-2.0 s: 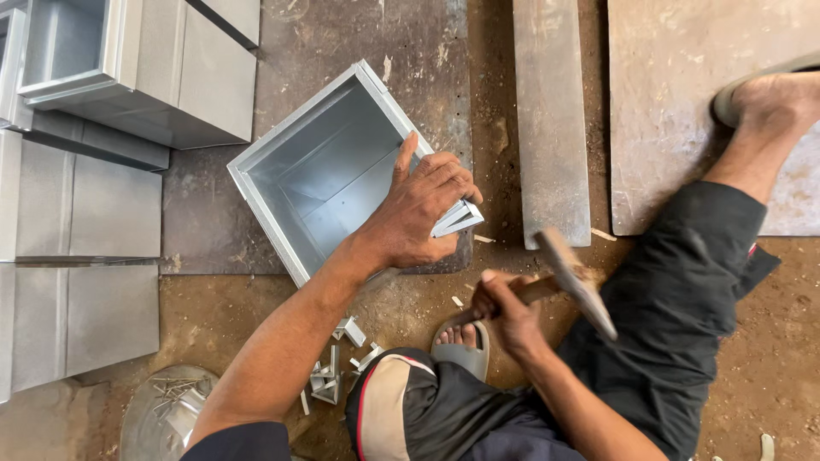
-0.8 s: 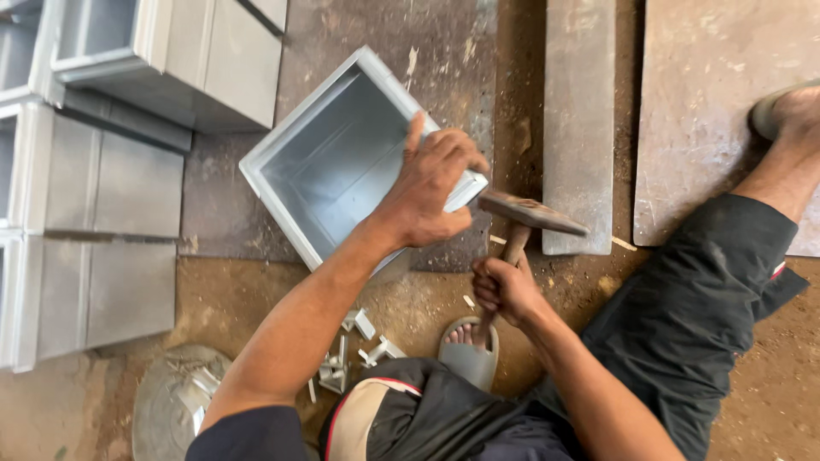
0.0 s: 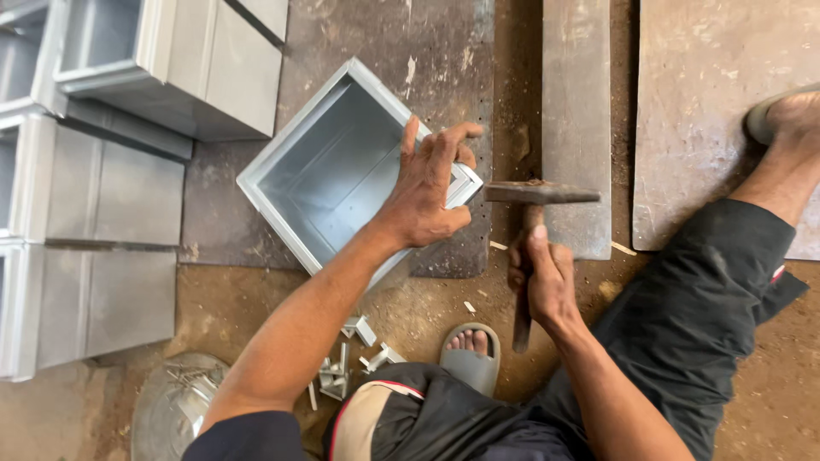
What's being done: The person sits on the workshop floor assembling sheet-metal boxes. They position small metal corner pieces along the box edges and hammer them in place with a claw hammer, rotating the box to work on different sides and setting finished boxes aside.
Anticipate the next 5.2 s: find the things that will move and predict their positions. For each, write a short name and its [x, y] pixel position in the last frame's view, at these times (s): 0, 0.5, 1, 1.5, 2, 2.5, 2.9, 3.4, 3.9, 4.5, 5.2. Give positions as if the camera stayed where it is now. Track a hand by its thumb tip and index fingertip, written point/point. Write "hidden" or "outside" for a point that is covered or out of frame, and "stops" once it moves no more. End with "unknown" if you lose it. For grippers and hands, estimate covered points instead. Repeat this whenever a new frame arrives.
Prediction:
open sheet-metal box: [356, 179] [355, 186] [350, 186] [355, 182] [361, 174] [423, 163] [430, 158] [449, 178] [436, 212] [518, 123] [519, 133]
wooden-handled hammer: [532, 230] [514, 228] [526, 209] [523, 211] [519, 320] stops
L-shaped metal corner piece: [466, 183] [460, 172] [459, 167] [463, 163] [475, 158] hidden hidden hidden hidden hidden hidden
left hand: [458, 214]/[479, 133] [460, 196]/[466, 125] [457, 194]/[462, 124] [459, 186]/[461, 129] [478, 179]/[481, 123] [527, 204]/[553, 146] [542, 203]/[558, 135] [422, 97]/[430, 22] [467, 181]/[507, 110] [612, 182]/[673, 117] [710, 130]/[667, 130]
right hand: [551, 229]/[523, 259] [532, 217]/[508, 249] [538, 200]/[522, 236] [526, 188]/[506, 220] [528, 265]/[543, 280] [538, 159]/[539, 160] [515, 158]/[525, 158] [516, 186]/[534, 187] [553, 266]/[558, 257] [603, 222]/[610, 202] [605, 232]/[629, 209]

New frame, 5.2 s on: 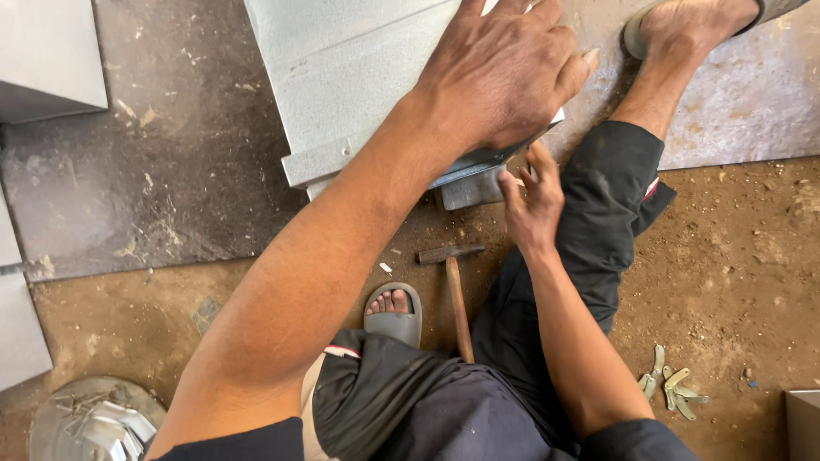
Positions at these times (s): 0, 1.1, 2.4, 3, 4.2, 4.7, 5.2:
open sheet-metal box: [391, 77] [411, 94] [411, 89] [411, 92] [413, 99] [407, 92] [392, 49]
wooden-handled hammer: [456, 288] [511, 196] [519, 196] [526, 200] [511, 208] [509, 215] [455, 274]
left hand: [588, 57]/[548, 60] [616, 45]/[573, 46] [610, 36]/[564, 49] [614, 41]/[572, 52] [601, 41]/[582, 37] [609, 33]/[585, 30] [572, 51]/[560, 40]
right hand: [506, 177]/[526, 150] [521, 217]/[520, 250] [526, 216]/[527, 249] [523, 220]/[520, 245] [506, 231]/[513, 250] [520, 244]/[510, 272] [516, 178]/[552, 136]

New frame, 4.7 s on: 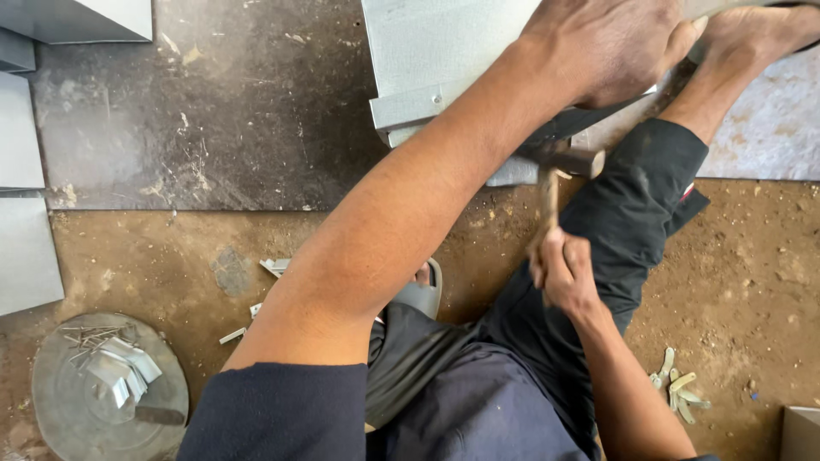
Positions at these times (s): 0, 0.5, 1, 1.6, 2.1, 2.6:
open sheet-metal box: [474, 58] [480, 4] [475, 10] [471, 20] [552, 40] [667, 71]
wooden-handled hammer: [550, 199] [485, 251] stops
left hand: [699, 17]/[670, 13] [664, 27]/[647, 18] [465, 207]/[465, 186] [409, 156]/[385, 124] [451, 120]/[457, 41] [619, 112]/[752, 27]
right hand: [556, 229]/[541, 256] [572, 157]/[616, 118] [591, 114]/[596, 85] [598, 100]/[605, 97] [654, 98]/[649, 93] [630, 136]/[617, 131]

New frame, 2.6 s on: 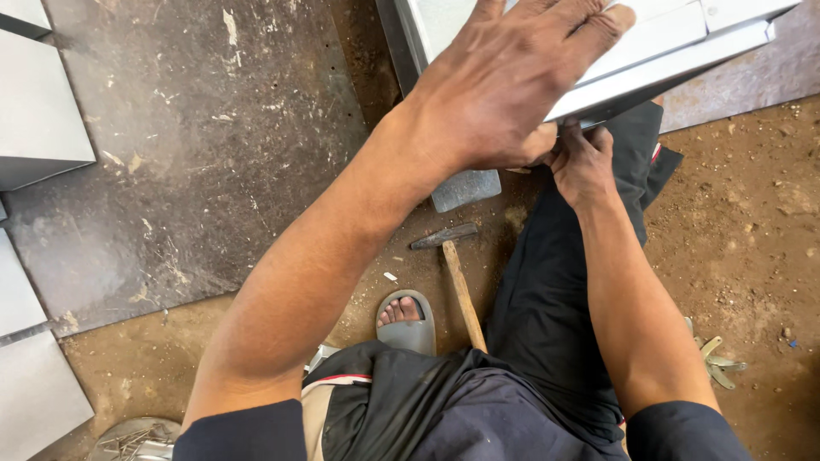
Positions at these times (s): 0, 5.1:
open sheet-metal box: [577, 51] [561, 59]
wooden-handled hammer: [456, 271] [507, 176]
left hand: [528, 119]/[623, 7] [603, 37]/outside
right hand: [572, 115]/[558, 113] [514, 212]/[517, 232]

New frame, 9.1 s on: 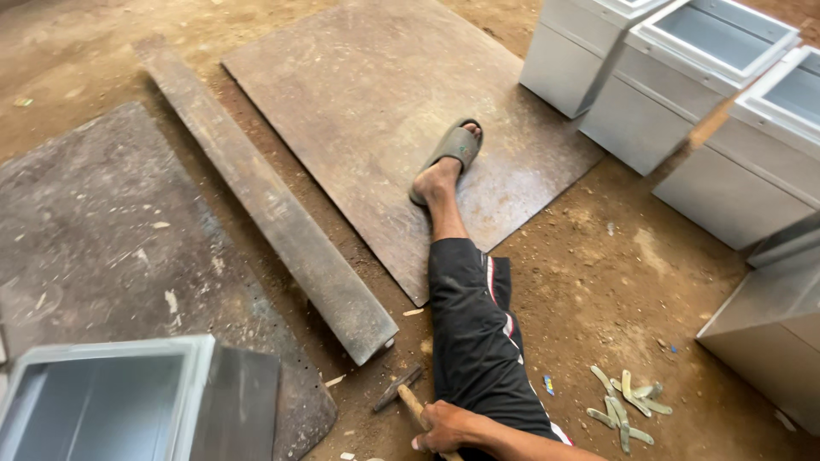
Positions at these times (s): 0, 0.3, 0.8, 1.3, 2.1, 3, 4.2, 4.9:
open sheet-metal box: hidden [108, 438] [144, 439] [202, 445] [202, 445] [202, 445] [139, 423] [151, 406]
wooden-handled hammer: [414, 407] [411, 410] [410, 413] [395, 429] stops
L-shaped metal corner piece: hidden hidden hidden outside outside [291, 431] [409, 384] [320, 368]
right hand: [416, 444]/[435, 433] [422, 438]/[436, 423] [423, 437]/[435, 421] [448, 425]/[458, 398] [449, 417]/[459, 391] [328, 435]/[320, 394] [394, 362]/[393, 361] [334, 355]/[326, 342]

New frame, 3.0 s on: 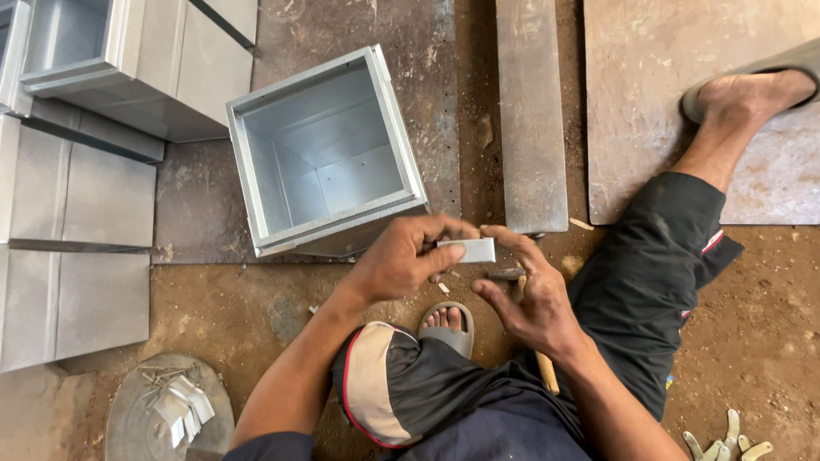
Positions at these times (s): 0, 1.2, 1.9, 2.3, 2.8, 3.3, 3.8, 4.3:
open sheet-metal box: [328, 156] [335, 156] [364, 146] [369, 142] [371, 142] [369, 138] [375, 144] [369, 147]
wooden-handled hammer: [525, 301] [525, 301] [525, 301] [525, 301] [530, 309] [551, 185] [524, 179] [547, 136]
L-shaped metal corner piece: [469, 250] [534, 278] [503, 213] [479, 197] [487, 191] [485, 121] [486, 124] [478, 115]
left hand: [463, 249]/[472, 233] [387, 219]/[360, 194] [476, 225]/[484, 134] [465, 217]/[510, 169] [462, 207]/[497, 177] [475, 147]/[489, 105] [474, 153]/[485, 104] [471, 145]/[474, 99]
right hand: [485, 273]/[497, 237] [534, 251]/[531, 250] [520, 211]/[517, 195] [495, 200]/[496, 182] [516, 322]/[532, 328] [540, 200]/[513, 226] [512, 190]/[484, 212] [535, 156]/[514, 191]

